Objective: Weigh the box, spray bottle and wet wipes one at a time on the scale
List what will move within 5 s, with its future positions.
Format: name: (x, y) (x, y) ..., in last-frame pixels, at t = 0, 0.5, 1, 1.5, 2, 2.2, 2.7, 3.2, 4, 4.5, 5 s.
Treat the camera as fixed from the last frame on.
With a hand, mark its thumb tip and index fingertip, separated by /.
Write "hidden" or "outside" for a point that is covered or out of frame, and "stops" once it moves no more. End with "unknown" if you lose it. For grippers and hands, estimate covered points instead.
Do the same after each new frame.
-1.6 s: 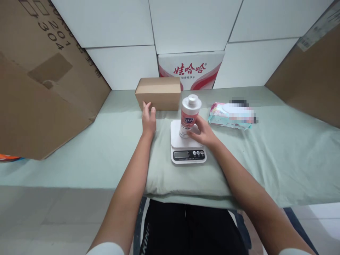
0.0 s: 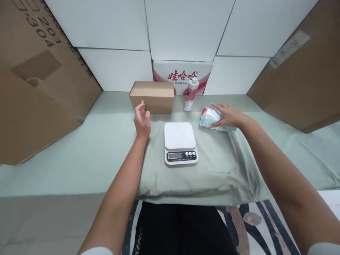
brown cardboard box: (152, 97) (152, 97) (152, 97) (152, 97) (152, 97) (152, 97) (152, 97) (152, 97) (153, 98) (179, 120) (185, 123)
pack of wet wipes: (218, 118) (216, 122) (177, 129) (179, 129) (180, 129) (180, 129) (181, 128) (215, 111) (218, 116) stops
left hand: (149, 111)/(146, 104) (151, 112)/(147, 104) (150, 112)/(147, 105) (152, 112)/(149, 105) (162, 118)/(162, 112) (160, 117)/(161, 112) (160, 116)/(160, 112) (156, 114)/(158, 111) (136, 105)/(133, 101) (147, 128)/(144, 127) (150, 134)/(149, 132)
right hand: (211, 126)/(211, 105) (209, 125)/(203, 108) (175, 139)/(161, 123) (183, 136)/(182, 116) (183, 136)/(183, 117) (184, 139)/(182, 117) (186, 137)/(174, 116) (211, 115)/(220, 102) (167, 100)/(174, 91) (196, 135)/(208, 117) (207, 137)/(213, 121)

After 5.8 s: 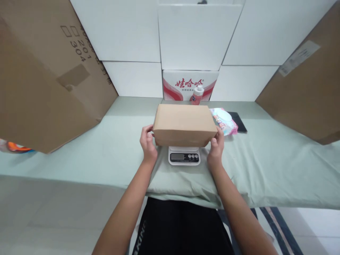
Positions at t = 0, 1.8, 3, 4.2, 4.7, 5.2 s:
brown cardboard box: (184, 125) (163, 101) stops
white and pink spray bottle: (197, 98) hidden (186, 121) (204, 111) stops
left hand: (148, 132)/(155, 127) (155, 111)/(161, 114) (157, 111)/(162, 115) (152, 110)/(159, 116) stops

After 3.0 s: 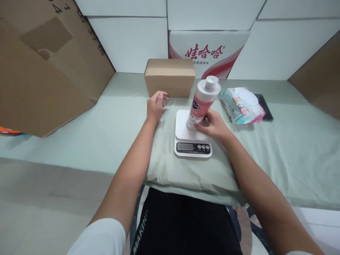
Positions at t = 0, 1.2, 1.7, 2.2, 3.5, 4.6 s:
white and pink spray bottle: (202, 103) (226, 91) (226, 88) stops
pack of wet wipes: (242, 106) (242, 106) (242, 103) (246, 111) (191, 119) hidden
left hand: (161, 90)/(167, 96) (154, 88)/(164, 97) stops
right hand: (191, 126)/(193, 117) (211, 104)/(219, 100) (232, 104)/(251, 89) (235, 111)/(248, 97) (191, 131)/(177, 94) unknown

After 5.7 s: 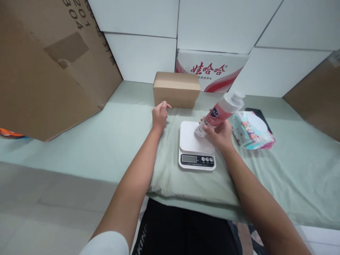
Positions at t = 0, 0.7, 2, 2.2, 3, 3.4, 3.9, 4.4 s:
brown cardboard box: (176, 90) (176, 90) (176, 90) (176, 90) (200, 114) (202, 122) (197, 115) (191, 95)
white and pink spray bottle: (219, 115) (210, 116) (241, 109) stops
left hand: (164, 99)/(171, 109) (163, 99)/(170, 109) (155, 98)/(156, 97) (153, 96)/(152, 92) (160, 114)/(163, 110) (162, 131)/(163, 117) (157, 124)/(162, 119) (168, 95)/(169, 95)
right hand: (202, 126)/(208, 118) (198, 129)/(203, 121) (231, 115)/(260, 98) (217, 110)/(227, 94) (222, 142)/(236, 122) (229, 144)/(238, 128) (226, 138)/(233, 121) (210, 100)/(211, 94)

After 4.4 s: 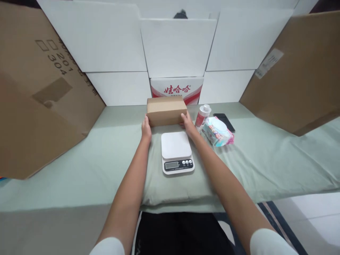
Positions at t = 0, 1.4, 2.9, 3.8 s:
white and pink spray bottle: (201, 118) (198, 116) (195, 117) (194, 116)
left hand: (147, 114)/(149, 114) (165, 127)/(169, 128) (159, 123)/(165, 124) (162, 122)/(167, 128)
right hand: (181, 113)/(183, 108) (192, 118)/(199, 113) (189, 120)/(196, 114) (203, 120)/(214, 109)

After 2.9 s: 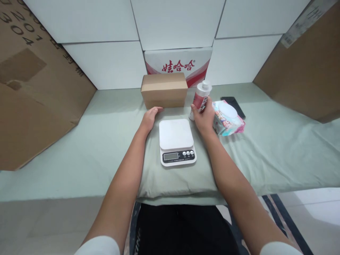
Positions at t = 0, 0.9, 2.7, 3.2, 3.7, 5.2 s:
pack of wet wipes: (228, 118) (225, 117) (172, 127) (173, 129) (176, 128) (224, 112)
right hand: (192, 105)/(200, 97) (209, 104)/(223, 90) (175, 138)/(162, 118) (174, 140)/(168, 113) (181, 140)/(184, 109) (217, 120)/(235, 111)

